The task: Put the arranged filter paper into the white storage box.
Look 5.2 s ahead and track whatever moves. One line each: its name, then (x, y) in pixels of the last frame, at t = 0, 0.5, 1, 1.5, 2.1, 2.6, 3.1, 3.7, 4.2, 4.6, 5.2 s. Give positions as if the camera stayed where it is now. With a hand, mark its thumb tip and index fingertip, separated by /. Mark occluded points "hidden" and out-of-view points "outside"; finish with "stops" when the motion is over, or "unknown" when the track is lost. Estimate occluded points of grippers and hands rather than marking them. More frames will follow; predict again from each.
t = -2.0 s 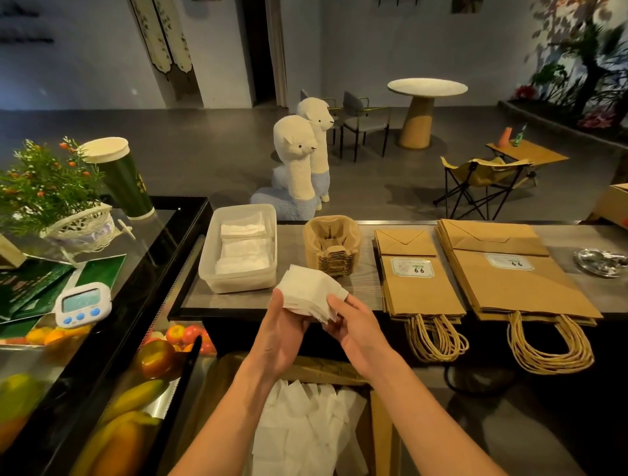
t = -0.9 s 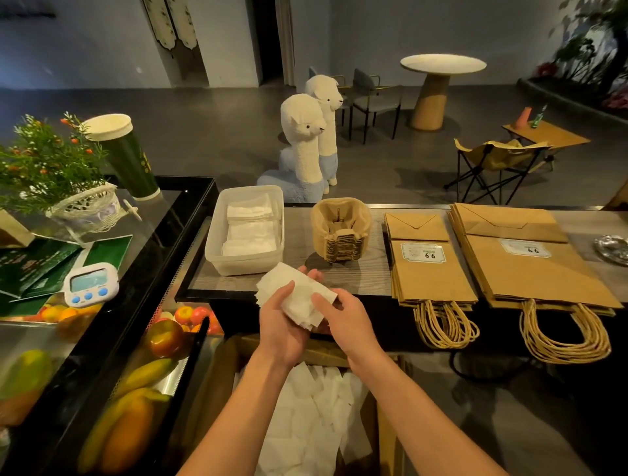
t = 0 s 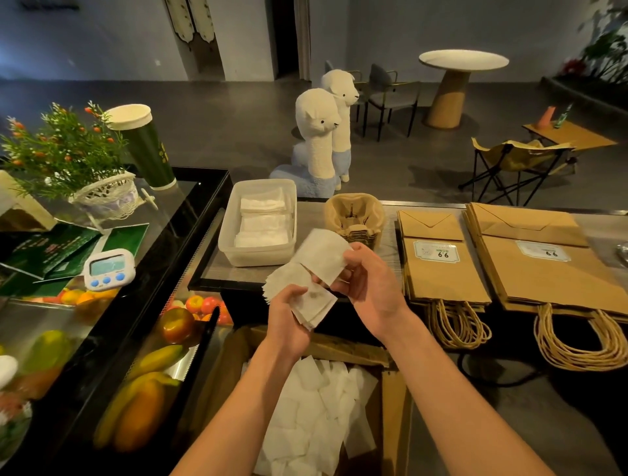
stack of white filter papers: (299, 292) (301, 291) (325, 267) (342, 270) (334, 263) (284, 229) (269, 212) (273, 219) stops
left hand: (308, 286)/(313, 279) (307, 268)/(316, 265) (335, 266)/(326, 250) (334, 278)/(334, 243) (324, 259)/(325, 245) (245, 204)/(266, 208) (243, 204)/(233, 190) (256, 213)/(252, 195) (259, 214)/(262, 206) (261, 221)/(261, 209) (259, 213)/(261, 202)
right hand: (341, 251)/(343, 256) (326, 283)/(329, 295) (337, 270)/(342, 259) (350, 280)/(359, 250) (344, 267)/(343, 253) (301, 235)/(289, 219) (285, 184)/(289, 181) (272, 205)/(272, 197) (267, 208)/(270, 207) (265, 215)/(268, 212) (268, 209)/(267, 205)

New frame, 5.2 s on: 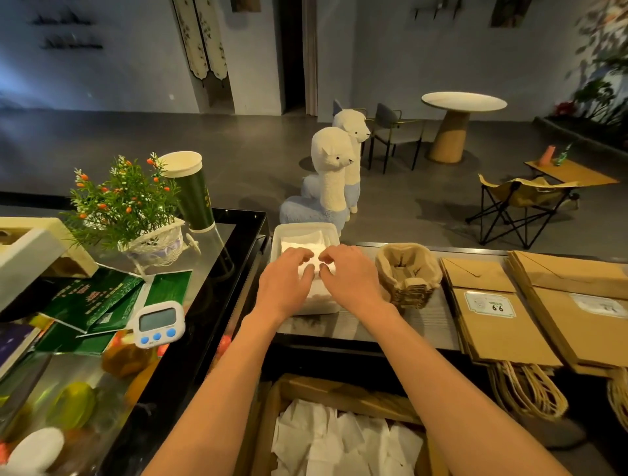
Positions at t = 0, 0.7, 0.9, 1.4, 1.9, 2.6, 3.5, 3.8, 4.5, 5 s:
bunch of loose white filter papers: hidden hidden hidden hidden (327, 470) (324, 471) (339, 464) (341, 460) stops
left hand: (311, 263)/(312, 251) (336, 389)/(334, 376) (340, 427)/(339, 418) outside/(313, 457) outside/(315, 473) (324, 470)/(322, 455) (315, 468)/(327, 454) outside/(337, 452) (330, 460)/(334, 455) (321, 466)/(325, 450)
right hand: (322, 260)/(319, 255) (363, 384)/(359, 374) (367, 424)/(363, 415) outside/(356, 470) (331, 474)/(347, 464) (335, 471)/(335, 465) (357, 463)/(355, 466) (359, 461)/(357, 464) (360, 453)/(356, 450) (359, 454)/(352, 450)

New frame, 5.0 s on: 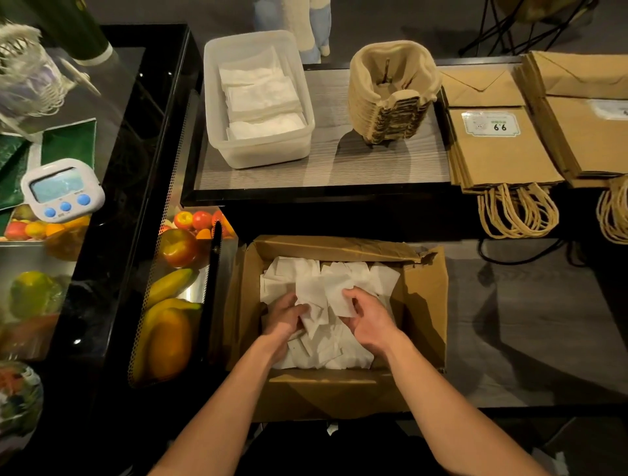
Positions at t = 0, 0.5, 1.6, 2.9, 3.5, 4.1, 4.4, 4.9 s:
bunch of loose white filter papers: (323, 295) (324, 294) (322, 299) (327, 300) (330, 302) (321, 313) (316, 317) (334, 305)
left hand: (307, 305)/(310, 293) (316, 310)/(316, 291) (317, 300)/(311, 293) (311, 292)/(318, 288) (287, 278)/(327, 284) (327, 297)/(336, 293) (320, 298)/(329, 297) (322, 285)/(340, 292)
right hand: (341, 291)/(334, 290) (336, 293)/(340, 283) (331, 291)/(337, 283) (336, 292)/(334, 287) (332, 296)/(335, 279) (371, 310)/(391, 300) (354, 315)/(365, 307) (340, 311)/(346, 288)

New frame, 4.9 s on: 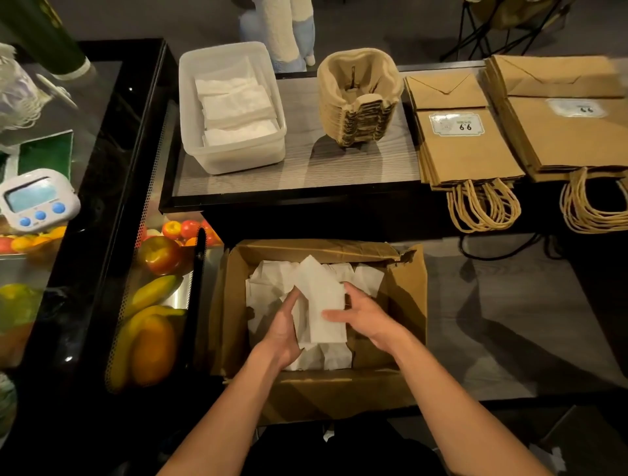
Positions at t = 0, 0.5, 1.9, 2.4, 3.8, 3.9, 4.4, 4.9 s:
bunch of loose white filter papers: (316, 305) (313, 312) (306, 311) (297, 313) (307, 309) (306, 309) (305, 301) (301, 298)
left hand: (303, 286)/(322, 293) (302, 286)/(308, 297) (297, 283)/(318, 289) (299, 297)/(308, 295) (309, 294)/(315, 294) (301, 293)/(308, 293) (298, 289)/(302, 287) (295, 286)/(300, 286)
right hand: (321, 311)/(328, 288) (330, 310)/(336, 290) (306, 296)/(307, 273) (343, 285)/(353, 269) (330, 293)/(328, 277) (324, 301)/(330, 285) (327, 301)/(325, 295) (335, 291)/(338, 278)

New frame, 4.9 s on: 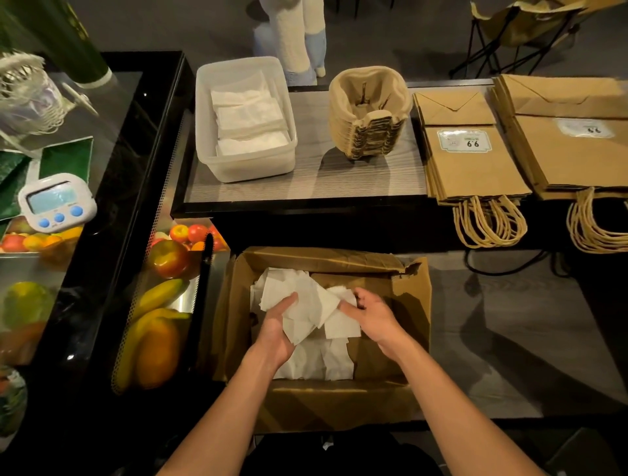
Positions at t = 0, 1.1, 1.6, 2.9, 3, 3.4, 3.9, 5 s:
bunch of loose white filter papers: (305, 306) (309, 310) (314, 306) (315, 304) (315, 303) (322, 301) (317, 302) (314, 298)
left hand: (300, 295)/(304, 295) (309, 302)/(305, 300) (323, 322)/(318, 303) (320, 319)/(310, 303) (320, 318)/(309, 302) (307, 299)/(314, 297) (317, 297)/(308, 290) (319, 294)/(312, 284)
right hand: (339, 300)/(342, 288) (337, 300)/(345, 283) (313, 302)/(319, 286) (340, 279)/(350, 263) (343, 276)/(355, 261) (344, 276)/(346, 263) (332, 286)/(336, 275) (322, 289)/(332, 280)

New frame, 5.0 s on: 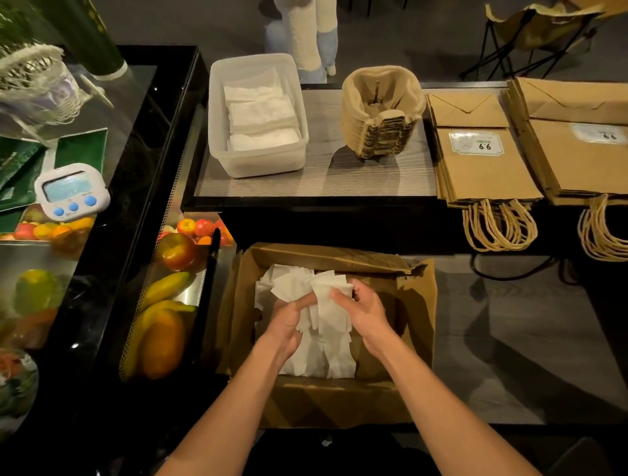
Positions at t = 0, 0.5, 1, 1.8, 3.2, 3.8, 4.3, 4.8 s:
bunch of loose white filter papers: (319, 295) (318, 295) (324, 298) (327, 294) (320, 307) (307, 302) (308, 311) (316, 297)
left hand: (324, 292)/(318, 282) (302, 276)/(304, 278) (305, 285)/(323, 284) (316, 281)/(325, 283) (298, 282)/(314, 285) (289, 277)/(317, 286) (287, 294)/(310, 289) (294, 281)/(321, 283)
right hand: (327, 287)/(337, 278) (346, 285)/(344, 272) (349, 284)/(347, 274) (349, 272)/(351, 267) (327, 292)/(332, 286) (326, 291)/(316, 286) (315, 309)/(312, 297) (318, 280)/(322, 270)

